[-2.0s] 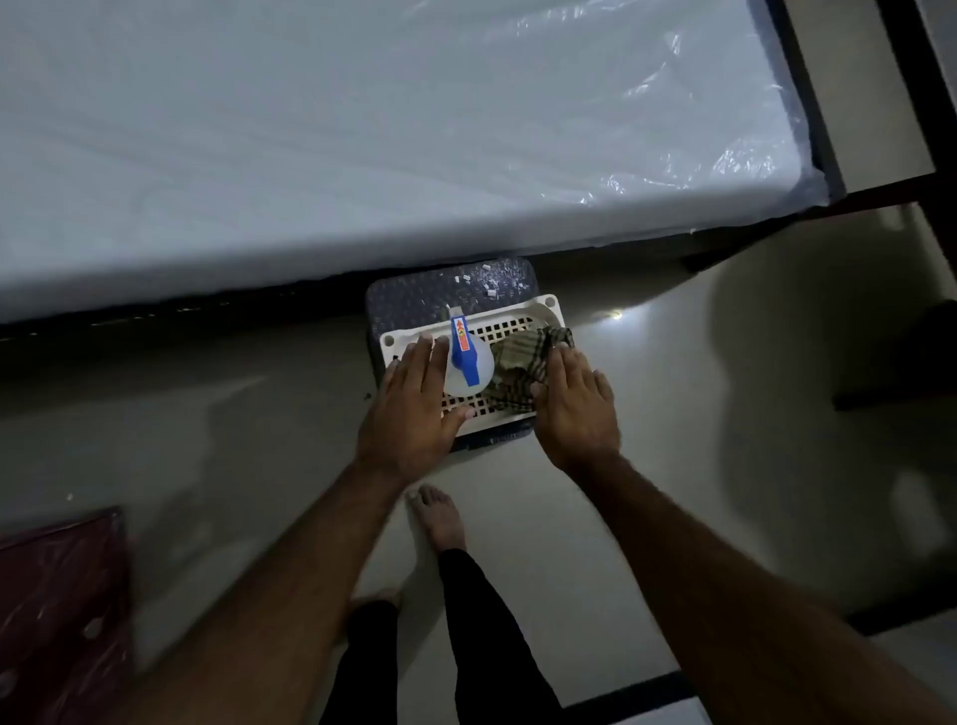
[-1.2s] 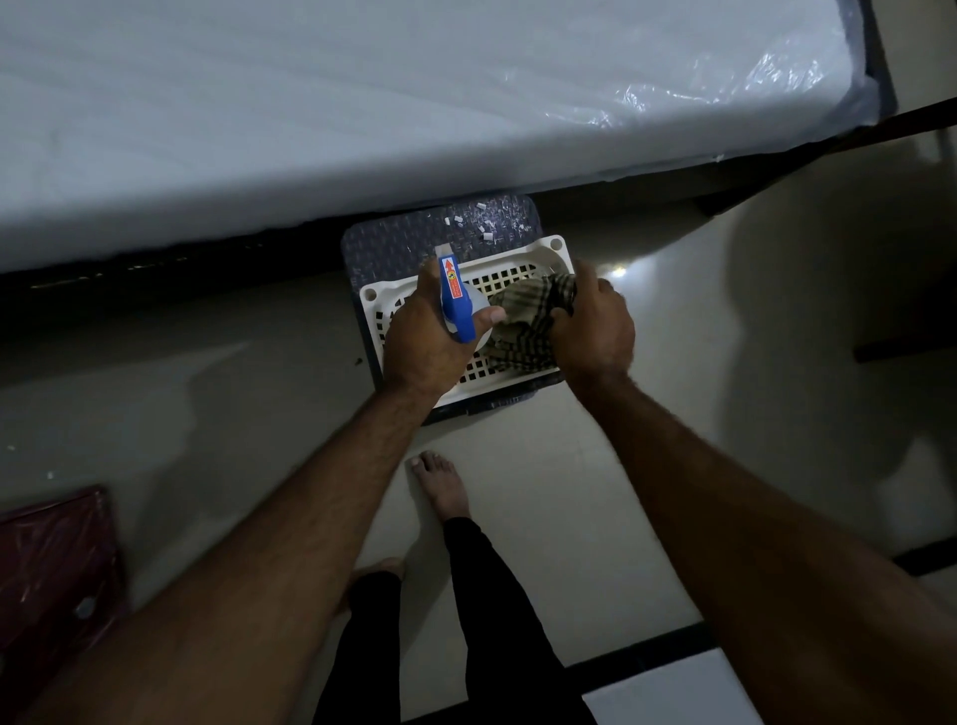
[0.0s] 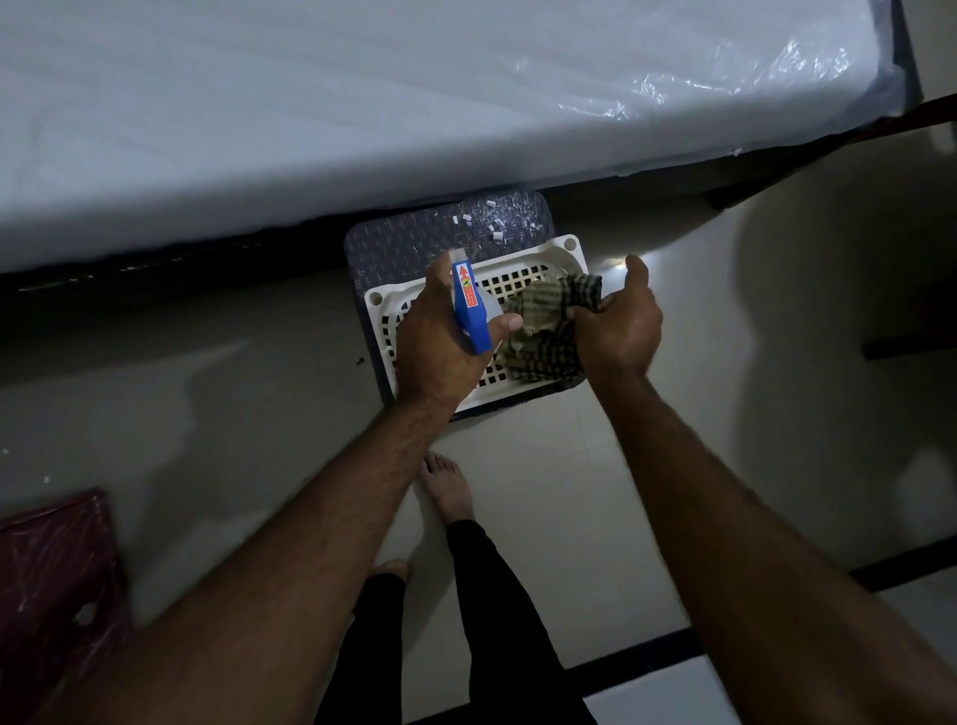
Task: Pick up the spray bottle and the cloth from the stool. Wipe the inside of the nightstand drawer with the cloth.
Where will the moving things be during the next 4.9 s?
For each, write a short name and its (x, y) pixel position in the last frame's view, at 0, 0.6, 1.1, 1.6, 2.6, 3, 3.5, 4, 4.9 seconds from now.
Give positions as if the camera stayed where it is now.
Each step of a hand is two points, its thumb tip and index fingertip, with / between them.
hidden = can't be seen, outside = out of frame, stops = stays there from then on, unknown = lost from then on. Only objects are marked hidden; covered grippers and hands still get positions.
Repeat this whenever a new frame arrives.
spray bottle with blue trigger head: (474, 320) (473, 320) (475, 319) (465, 317) (95, 408) outside outside outside outside
green checkered cloth: (549, 326) (540, 322) (540, 310) (531, 307) (246, 346) (36, 477) outside outside outside
left hand: (521, 314)/(451, 258) (513, 309)/(441, 260) (515, 306)/(448, 262) (502, 290)/(455, 255) (97, 355)/(111, 354) outside outside outside outside
right hand: (569, 310)/(627, 262) (539, 333)/(613, 293) (524, 291)/(584, 291) (507, 309)/(529, 301) (215, 347)/(231, 299) outside outside outside outside

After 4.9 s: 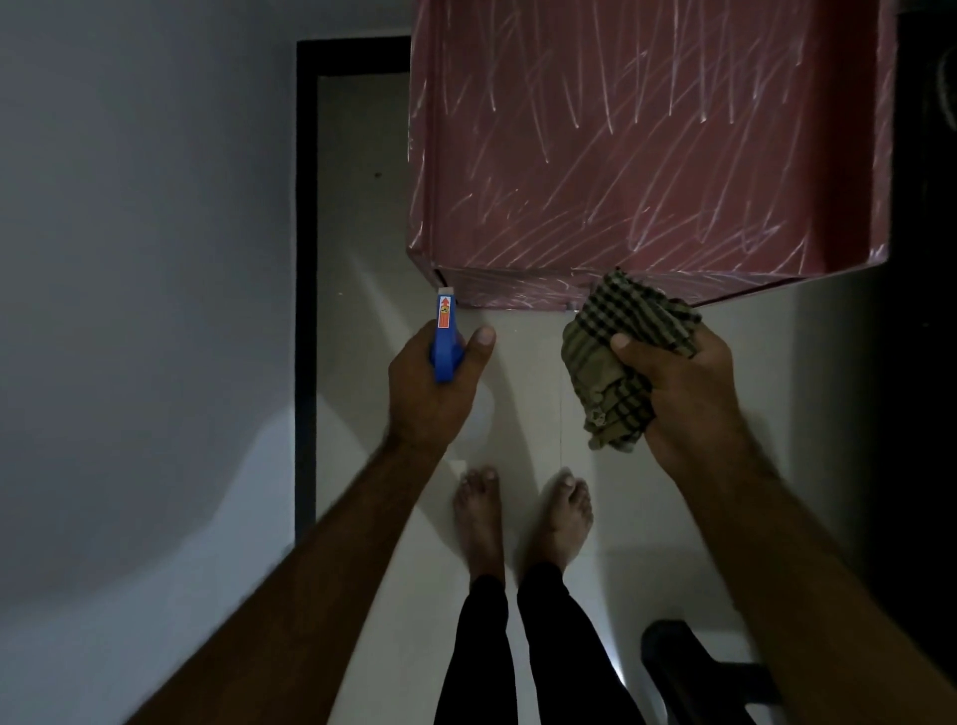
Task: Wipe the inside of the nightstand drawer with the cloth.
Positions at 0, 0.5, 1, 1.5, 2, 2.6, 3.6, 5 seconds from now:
spray bottle with blue trigger head: (450, 363) (487, 364) (542, 368) (595, 365) (650, 367) (556, 379) (400, 330) (367, 312)
green checkered cloth: (622, 357) (627, 372) (667, 387) (714, 400) (758, 423) (683, 411) (514, 268) (459, 257)
left hand: (486, 332)/(466, 355) (531, 339)/(498, 360) (591, 347)/(552, 364) (649, 345)/(603, 358) (716, 349)/(659, 357) (599, 343)/(562, 361) (437, 292)/(420, 305) (404, 272)/(393, 281)
right hand: (617, 349)/(624, 322) (621, 364)/(628, 334) (666, 378)/(676, 346) (710, 387)/(733, 359) (759, 408)/(782, 379) (682, 395)/(691, 358) (492, 277)/(520, 223) (450, 289)/(475, 222)

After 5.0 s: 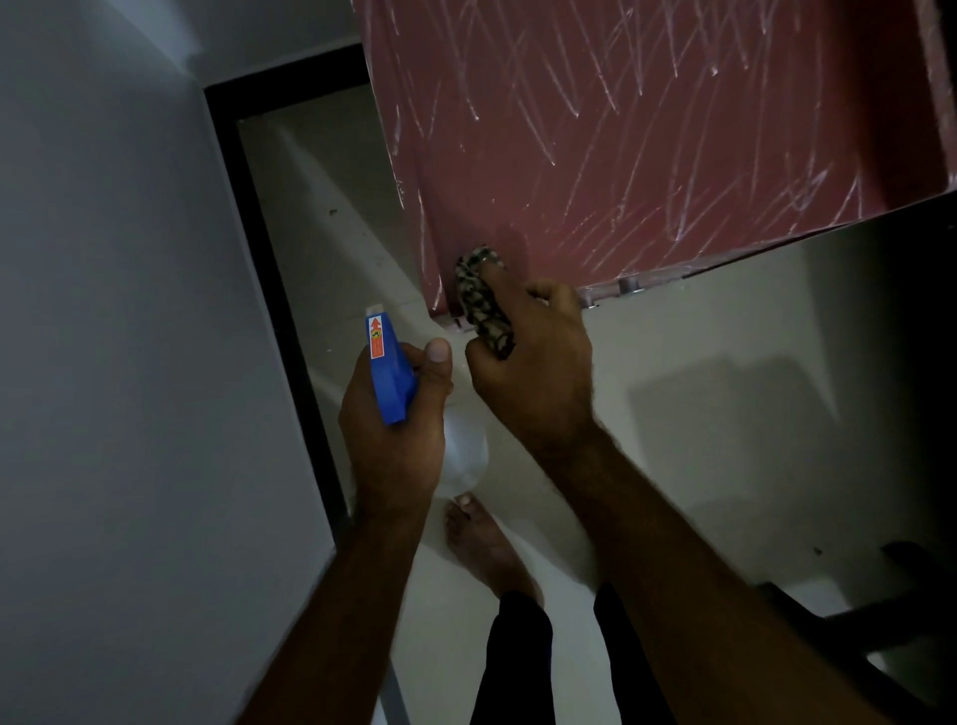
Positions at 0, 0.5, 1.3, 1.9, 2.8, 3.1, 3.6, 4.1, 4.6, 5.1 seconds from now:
spray bottle with blue trigger head: (410, 405) (400, 393) (392, 393) (429, 405) (508, 390) (519, 367) (534, 329) (538, 334) (555, 329) (578, 330)
green checkered cloth: (484, 302) (477, 320) (468, 290) (511, 283) (576, 305) (590, 300) (622, 282) (682, 249) (682, 267) (653, 264)
left hand: (440, 346)/(427, 359) (430, 331)/(419, 347) (419, 335)/(406, 343) (460, 347)/(444, 356) (554, 332)/(523, 343) (569, 311)/(535, 333) (590, 269)/(560, 287) (598, 283)/(566, 303) (612, 281)/(588, 309) (639, 265)/(610, 300)
right hand: (484, 340)/(494, 257) (476, 328)/(505, 247) (482, 335)/(468, 249) (529, 330)/(524, 244) (604, 343)/(601, 261) (605, 347)/(602, 264) (643, 326)/(652, 243) (689, 296)/(705, 223) (677, 321)/(683, 248) (666, 307)/(659, 231)

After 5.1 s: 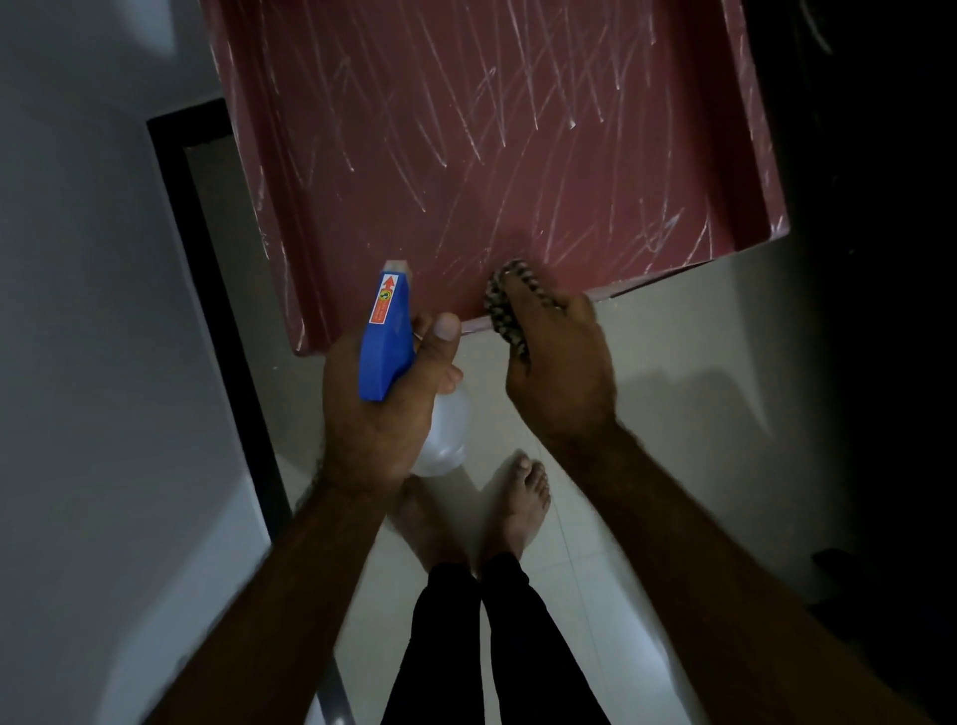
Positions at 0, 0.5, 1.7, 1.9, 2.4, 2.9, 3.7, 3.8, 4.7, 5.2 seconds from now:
spray bottle with blue trigger head: (398, 377) (374, 380) (386, 357) (426, 360) (488, 345) (536, 337) (558, 339) (558, 339) (571, 327) (565, 328)
green checkered cloth: (513, 303) (474, 300) (594, 270) (564, 283) (586, 284) (612, 286) (712, 244) (711, 267) (703, 242) (704, 250)
left hand: (445, 321)/(438, 347) (417, 323)/(407, 344) (443, 305)/(432, 327) (478, 309)/(466, 324) (539, 293)/(513, 316) (593, 292)/(564, 310) (622, 296)/(582, 310) (622, 294)/(584, 306) (643, 269)/(590, 297) (624, 280)/(594, 299)
right hand: (529, 342)/(515, 275) (502, 337)/(481, 270) (605, 309)/(615, 242) (574, 328)/(569, 262) (605, 327)/(597, 263) (631, 330)/(633, 267) (698, 288)/(734, 224) (700, 306)/(735, 241) (688, 273)/(727, 214) (695, 288)/(729, 220)

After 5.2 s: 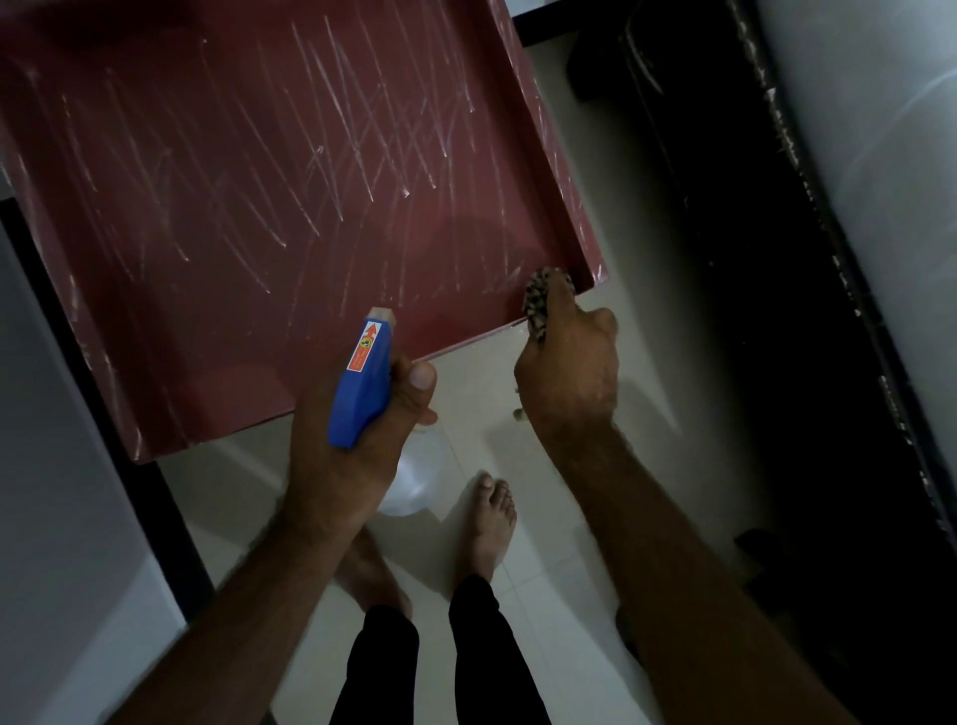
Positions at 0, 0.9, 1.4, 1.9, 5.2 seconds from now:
spray bottle with blue trigger head: (375, 419) (374, 415) (368, 406) (364, 401) (346, 318)
green checkered cloth: (543, 300) (515, 299) (505, 303) (497, 308) hidden
left hand: (415, 371)/(414, 378) (412, 362)/(410, 372) (417, 342)/(403, 360) (403, 344)/(398, 359) (389, 277)/(386, 284)
right hand: (541, 336)/(560, 271) (528, 338)/(528, 270) (523, 338)/(516, 270) (511, 343)/(499, 279) unknown

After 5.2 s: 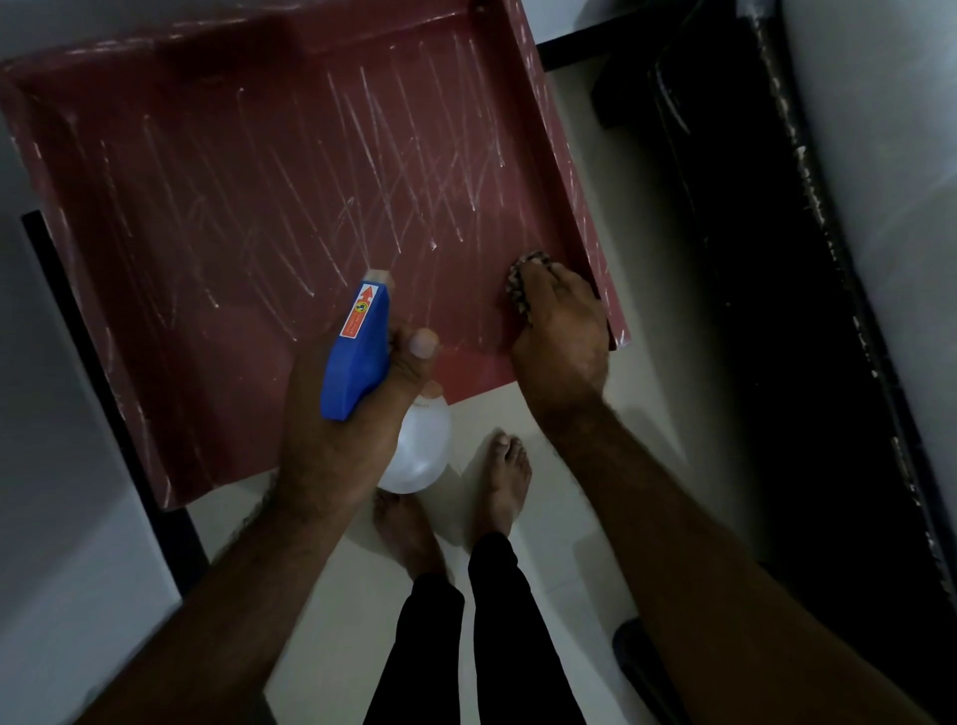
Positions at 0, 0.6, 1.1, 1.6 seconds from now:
spray bottle with blue trigger head: (375, 389) (387, 388) (397, 388) (403, 371)

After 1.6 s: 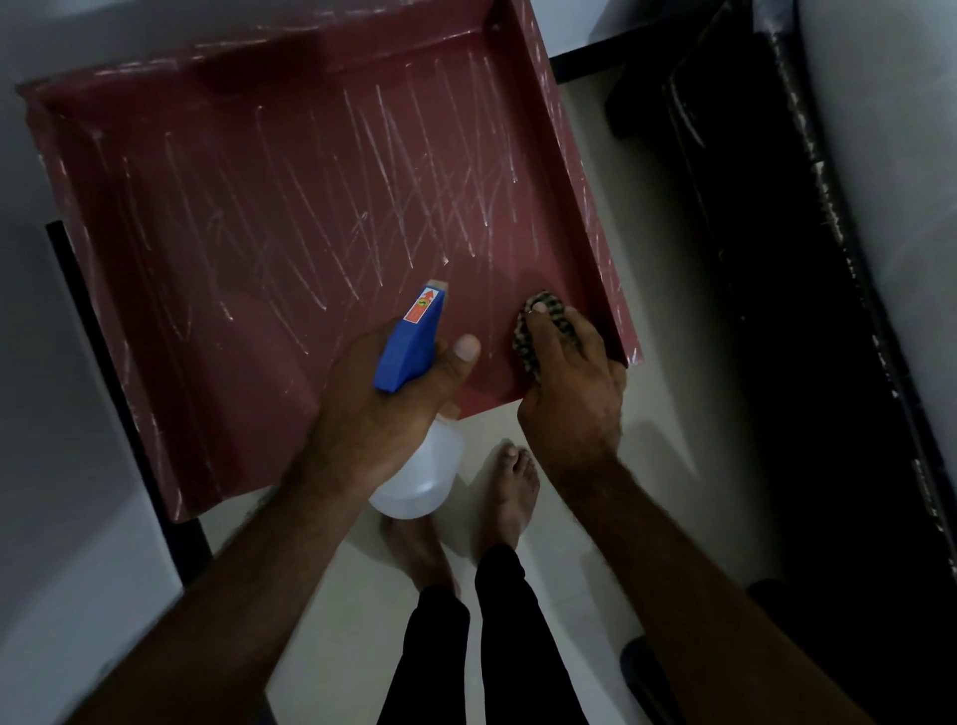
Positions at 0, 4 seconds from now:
spray bottle with blue trigger head: (413, 392) (392, 365)
green checkered cloth: (540, 330) (524, 252)
left hand: (473, 337)/(439, 366) (450, 347)/(427, 342)
right hand: (540, 388)/(544, 313) (521, 311)/(541, 224)

